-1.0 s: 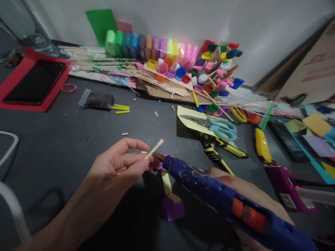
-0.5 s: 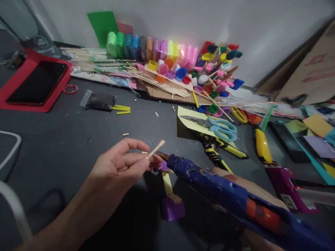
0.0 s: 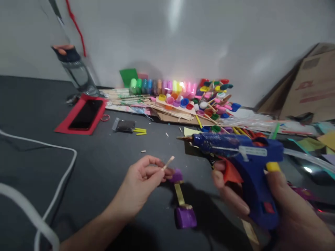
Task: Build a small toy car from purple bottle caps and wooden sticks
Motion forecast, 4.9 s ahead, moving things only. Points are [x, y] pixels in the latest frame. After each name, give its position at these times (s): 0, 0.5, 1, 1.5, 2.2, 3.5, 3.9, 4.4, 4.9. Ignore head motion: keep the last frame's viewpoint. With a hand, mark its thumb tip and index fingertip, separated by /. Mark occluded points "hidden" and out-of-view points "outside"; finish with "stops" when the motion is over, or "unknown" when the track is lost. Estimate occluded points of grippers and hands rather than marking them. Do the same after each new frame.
blue hot glue gun: [172, 158] [128, 125] [113, 131] [105, 145] [108, 147] stops
short wooden stick: [167, 164] [114, 191] [111, 206] [130, 195] [191, 185] [183, 182] stops
left hand: [172, 167]/[164, 167] [114, 195]/[108, 194] [105, 216]/[104, 201] [120, 201]/[117, 194] [176, 182]/[183, 184] [174, 180]/[174, 182] [176, 181]/[177, 184] [175, 180]/[174, 185] [174, 183]/[175, 185]

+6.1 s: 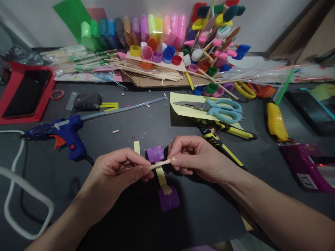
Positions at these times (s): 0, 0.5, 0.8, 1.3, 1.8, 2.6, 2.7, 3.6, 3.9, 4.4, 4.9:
short wooden stick: [160, 164] [160, 164] [160, 164] [159, 164] [159, 162] [145, 135] [147, 128] [154, 121] [154, 121] [157, 121] [157, 121]
toy car with purple bottle cap wheels: [162, 178] [162, 178] [162, 178] [162, 178] [162, 179] [156, 140] [157, 133] [163, 127] stops
left hand: [151, 167]/[150, 169] [152, 166]/[149, 169] [151, 167]/[149, 170] [136, 152]/[138, 149] [142, 164]/[160, 148] [137, 139]/[142, 127] [139, 133]/[143, 122] [144, 133]/[145, 117] [144, 133]/[145, 119] [145, 135]/[142, 115] [144, 137]/[143, 114]
right hand: [168, 160]/[174, 161] [169, 161]/[174, 160] [169, 161]/[174, 161] [176, 141]/[172, 153] [175, 218]/[187, 184] [180, 148]/[178, 142] [180, 140]/[178, 134] [259, 106]/[244, 115] [264, 104]/[248, 112] [279, 113]/[261, 119] [246, 162]/[237, 170]

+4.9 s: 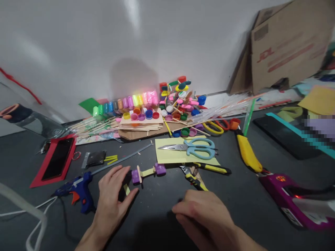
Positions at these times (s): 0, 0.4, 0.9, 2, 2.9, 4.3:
toy car with purple bottle cap wheels: [148, 172] [148, 172] [148, 172] [142, 180] [141, 186] [140, 186]
left hand: [134, 184]/[130, 167] [122, 181]/[122, 180] [116, 189]/[120, 191] [132, 176]/[132, 162] [137, 176]/[138, 169] [114, 176]/[117, 177]
right hand: [182, 211]/[176, 218] [171, 214]/[168, 221] [177, 198]/[178, 206] [158, 201]/[150, 183] [153, 207]/[147, 198] [159, 203]/[160, 207]

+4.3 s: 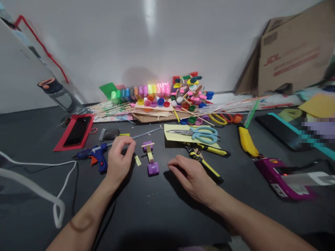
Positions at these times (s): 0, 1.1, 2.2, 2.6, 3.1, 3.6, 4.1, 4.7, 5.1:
short wooden stick: [148, 145] [148, 145] [148, 145] [148, 145] [156, 142] stops
toy car with purple bottle cap wheels: [150, 157] [150, 157] [150, 157] [150, 157] [158, 153] stops
yellow and black shears: [199, 160] [211, 162] [206, 150] stops
left hand: [132, 143]/[133, 145] [132, 148]/[134, 152] [103, 139]/[104, 138] [139, 151]/[144, 141] [153, 145]/[155, 140] [142, 160]/[142, 156] [160, 165]/[156, 156] [162, 166]/[157, 158] [157, 168]/[157, 155]
right hand: [169, 166]/[169, 171] [229, 177]/[228, 179] [170, 164]/[174, 167] [163, 152]/[161, 150] [161, 144]/[163, 146] [166, 166]/[169, 161] [164, 167]/[166, 168] [165, 165]/[164, 165] [167, 163]/[164, 162]

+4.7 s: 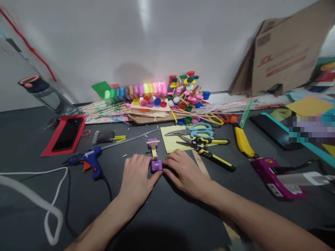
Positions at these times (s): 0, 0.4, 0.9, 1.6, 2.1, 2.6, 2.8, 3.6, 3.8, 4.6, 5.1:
left hand: [160, 169]/[155, 162] [155, 172]/[155, 158] [158, 172]/[158, 161] [158, 171]/[158, 162] [156, 172]/[156, 160] [156, 170]/[155, 160] [157, 173]/[154, 150] [92, 165]/[96, 170] [122, 180]/[124, 185] [143, 118]/[144, 118] [161, 105]/[160, 98]
right hand: [163, 168]/[162, 169] [166, 167]/[162, 166] [163, 171]/[161, 164] [162, 171]/[161, 165] [161, 172]/[160, 163] [161, 169]/[160, 161] [165, 165]/[164, 158] [175, 155]/[170, 155] [175, 155]/[171, 155] [176, 155]/[172, 156] [175, 157]/[171, 158]

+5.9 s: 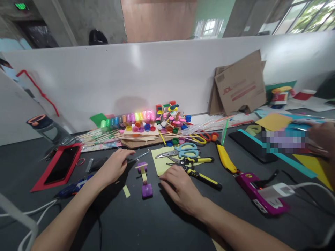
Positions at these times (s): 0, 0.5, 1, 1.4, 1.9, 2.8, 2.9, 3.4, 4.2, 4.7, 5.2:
short wooden stick: [141, 166] [142, 166] [139, 174] [139, 177] [140, 177] [137, 180] stops
left hand: [125, 159]/[136, 154] [135, 167]/[149, 164] [137, 182]/[137, 174] [136, 185]/[138, 178] [136, 185]/[139, 176] [159, 204]/[152, 181] [161, 201]/[151, 178] [159, 198]/[153, 179] [158, 202]/[151, 180] [111, 195]/[119, 192] [120, 193]/[126, 192]
right hand: [162, 180]/[160, 181] [163, 178]/[160, 179] [163, 176]/[161, 175] [159, 178]/[156, 171] [159, 179]/[155, 171] [160, 181]/[159, 173] [160, 182]/[158, 174] [159, 182]/[158, 175] [158, 183]/[157, 172] [166, 169]/[164, 166] [153, 146]/[153, 143]

